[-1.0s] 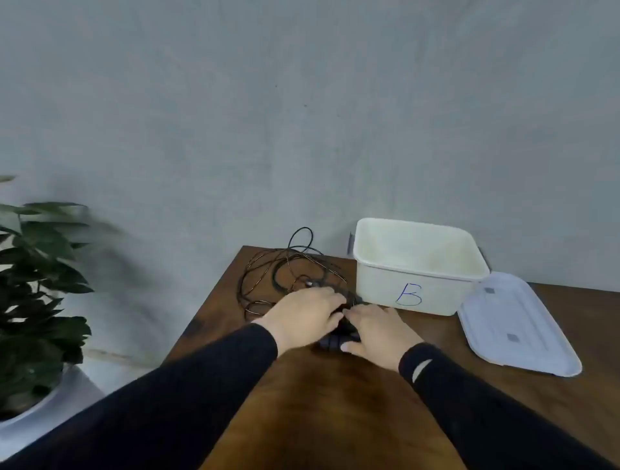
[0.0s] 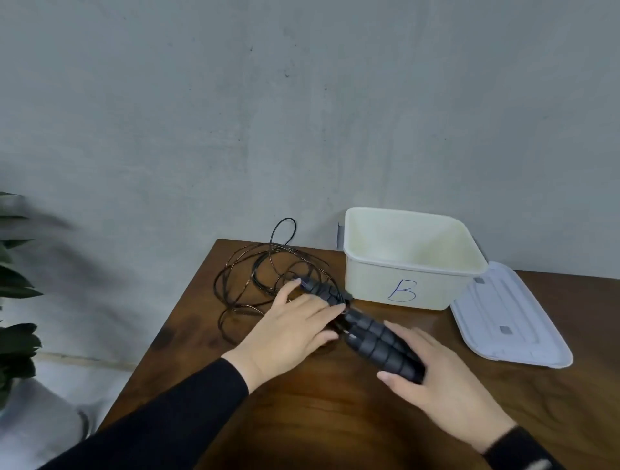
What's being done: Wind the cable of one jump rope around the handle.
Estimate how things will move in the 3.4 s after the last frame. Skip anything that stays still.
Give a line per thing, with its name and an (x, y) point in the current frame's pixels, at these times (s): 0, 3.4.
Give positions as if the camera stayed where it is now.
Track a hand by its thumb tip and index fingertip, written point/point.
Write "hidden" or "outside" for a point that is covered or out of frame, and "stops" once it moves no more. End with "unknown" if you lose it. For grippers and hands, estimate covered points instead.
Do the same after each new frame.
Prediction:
black jump rope: (380, 345) (558, 408)
left hand: (336, 331)/(339, 305) (582, 330)/(498, 319)
right hand: (378, 376)/(380, 322) outside

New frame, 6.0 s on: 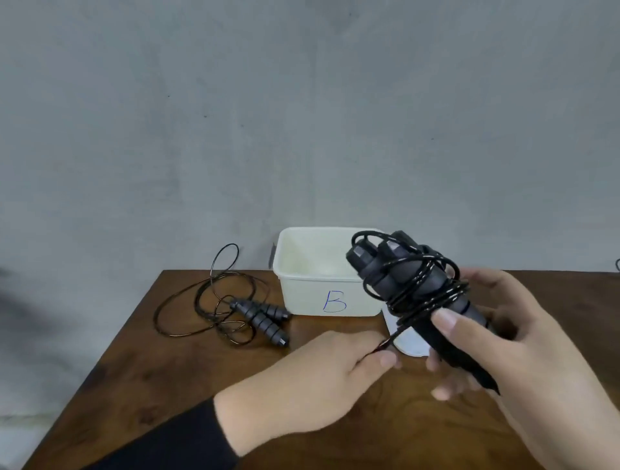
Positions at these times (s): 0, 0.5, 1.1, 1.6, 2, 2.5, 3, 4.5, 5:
black jump rope: (422, 294) (361, 436) (389, 326) (378, 361) (362, 368) (360, 352) (358, 351) (365, 373) (349, 388)
left hand: (398, 352)/(400, 382) (381, 350)/(320, 333) (346, 323)/(362, 349) (372, 385)/(386, 327) (362, 364)/(381, 331) (340, 329)/(346, 311) (328, 324)/(343, 318) (338, 330)/(343, 305) (318, 360)/(325, 360)
right hand: (423, 326)/(434, 269) outside/(341, 421) (383, 366)/(389, 298) (350, 397)/(378, 323) (348, 402)/(351, 326) (354, 381)/(357, 318) (354, 380)/(353, 318) (370, 400)/(344, 339) (357, 426)/(350, 350)

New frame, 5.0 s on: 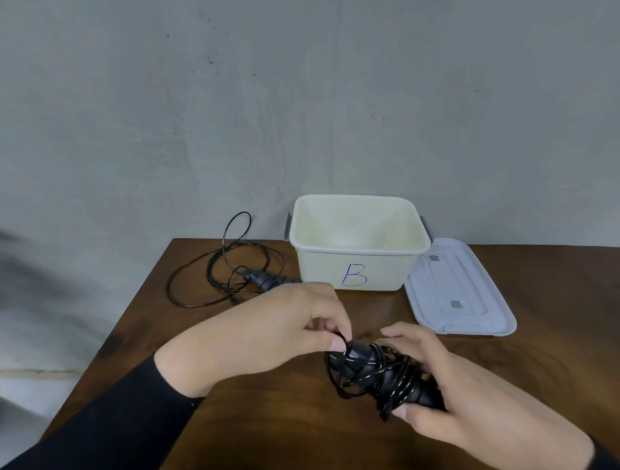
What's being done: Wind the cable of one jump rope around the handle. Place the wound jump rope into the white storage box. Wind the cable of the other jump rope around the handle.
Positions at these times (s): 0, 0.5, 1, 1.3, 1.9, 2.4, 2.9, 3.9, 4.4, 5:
black jump rope: (386, 377) (356, 378) (357, 209) (336, 233) (340, 240) (344, 245) stops
black jump rope: (268, 281) (268, 281) (268, 281) (268, 281) (268, 281) (262, 297) (307, 333) (364, 360) (437, 293) (393, 418)
left hand: (348, 344)/(355, 345) (354, 348)/(353, 353) (251, 301)/(250, 282) (269, 309)/(275, 283) (254, 306)/(264, 273) (180, 292)/(185, 271) (166, 296)/(172, 271) (323, 353)/(328, 333) (382, 317)/(382, 290) (442, 388)/(397, 330)
right hand: (392, 417)/(389, 336) (366, 407)/(355, 372) (363, 232)/(353, 200) (348, 247)/(336, 216) (277, 237)/(285, 243) (271, 314)/(272, 294) (317, 360)/(321, 341) (370, 381)/(365, 338) (444, 316)/(431, 289) outside/(408, 346)

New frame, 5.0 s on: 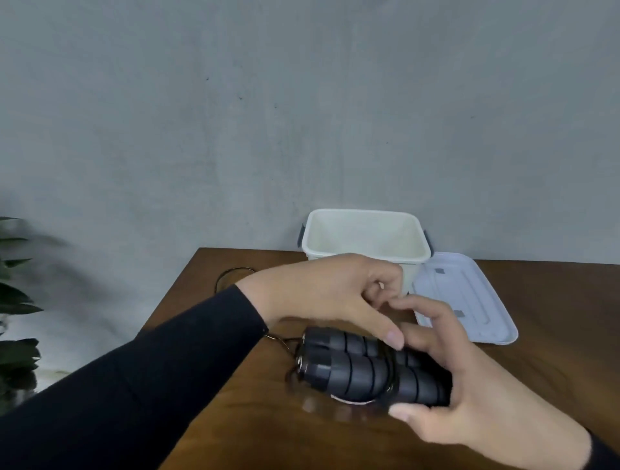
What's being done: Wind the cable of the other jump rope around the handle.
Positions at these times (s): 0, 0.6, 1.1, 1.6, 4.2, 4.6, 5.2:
black jump rope: (373, 373) (380, 350) (370, 375) (413, 339) (402, 367) (440, 292) (421, 308)
left hand: (412, 349)/(380, 306) (348, 356)/(329, 345) (375, 327)/(350, 341) (402, 346)/(369, 335) unknown
right hand: (391, 414)/(382, 310) (374, 374)/(357, 328) (386, 456)/(382, 372) (384, 363)/(386, 329) (424, 388)/(434, 367) (474, 303)/(468, 315) (442, 336)/(420, 291)

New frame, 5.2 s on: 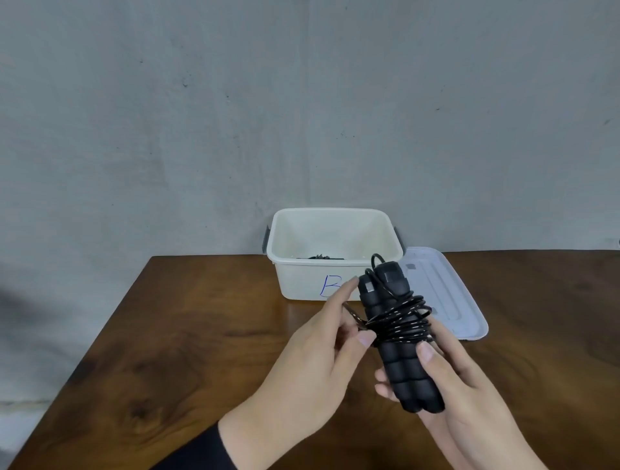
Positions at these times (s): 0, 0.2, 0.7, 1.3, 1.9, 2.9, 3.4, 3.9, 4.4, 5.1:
black jump rope: (399, 328) (391, 332) (383, 339) (386, 334) (386, 344) (390, 347) (378, 362) (361, 401) (353, 389) (349, 387)
left hand: (372, 326)/(370, 278) (367, 324)/(361, 279) (348, 311)/(339, 263) (354, 318)/(371, 291) (352, 326)/(376, 296) (359, 328)/(382, 305) (350, 352)/(369, 324) (343, 404)/(349, 354) (342, 390)/(343, 352) (328, 385)/(335, 346)
right hand: (429, 377)/(398, 309) (414, 381)/(383, 316) (416, 394)/(377, 323) (420, 372)/(382, 316) (416, 360)/(372, 327) (413, 340)/(382, 325) (399, 350)/(377, 330) (375, 379)/(367, 379) (357, 372)/(354, 368) (357, 368)/(352, 368)

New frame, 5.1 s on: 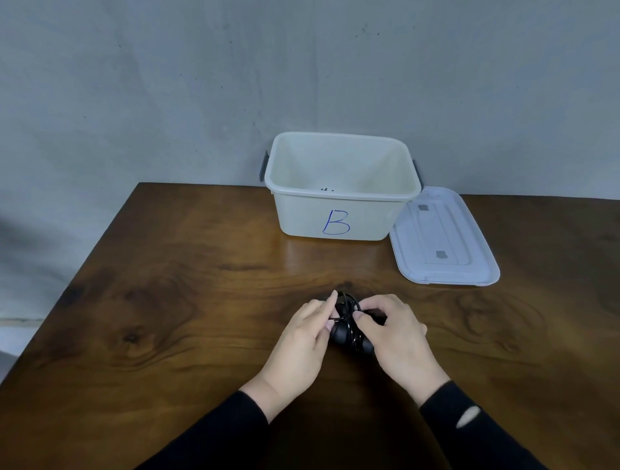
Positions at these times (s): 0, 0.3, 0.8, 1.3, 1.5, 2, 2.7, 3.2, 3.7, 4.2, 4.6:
black jump rope: (349, 325) (349, 326) (352, 327) (362, 332) (364, 334) (361, 334) (364, 335) (354, 334) (356, 333) (358, 327) (354, 329)
left hand: (326, 322)/(337, 284) (332, 327)/(344, 290) (332, 324)/(345, 287) (339, 326)/(357, 298) (341, 328)/(356, 300) (345, 325)/(353, 306) (335, 328)/(350, 296) (346, 337)/(357, 294) (345, 329)/(353, 288) (361, 335)/(352, 312) (347, 356)/(350, 288)
right hand: (358, 307)/(353, 307) (355, 305)/(354, 307) (355, 306)/(355, 309) (368, 308)/(359, 318) (371, 310)/(369, 329) (366, 319)/(358, 319) (364, 313)/(358, 310) (358, 317)/(359, 322) (354, 314)/(353, 311) (372, 317)/(371, 327) (371, 316)/(366, 295)

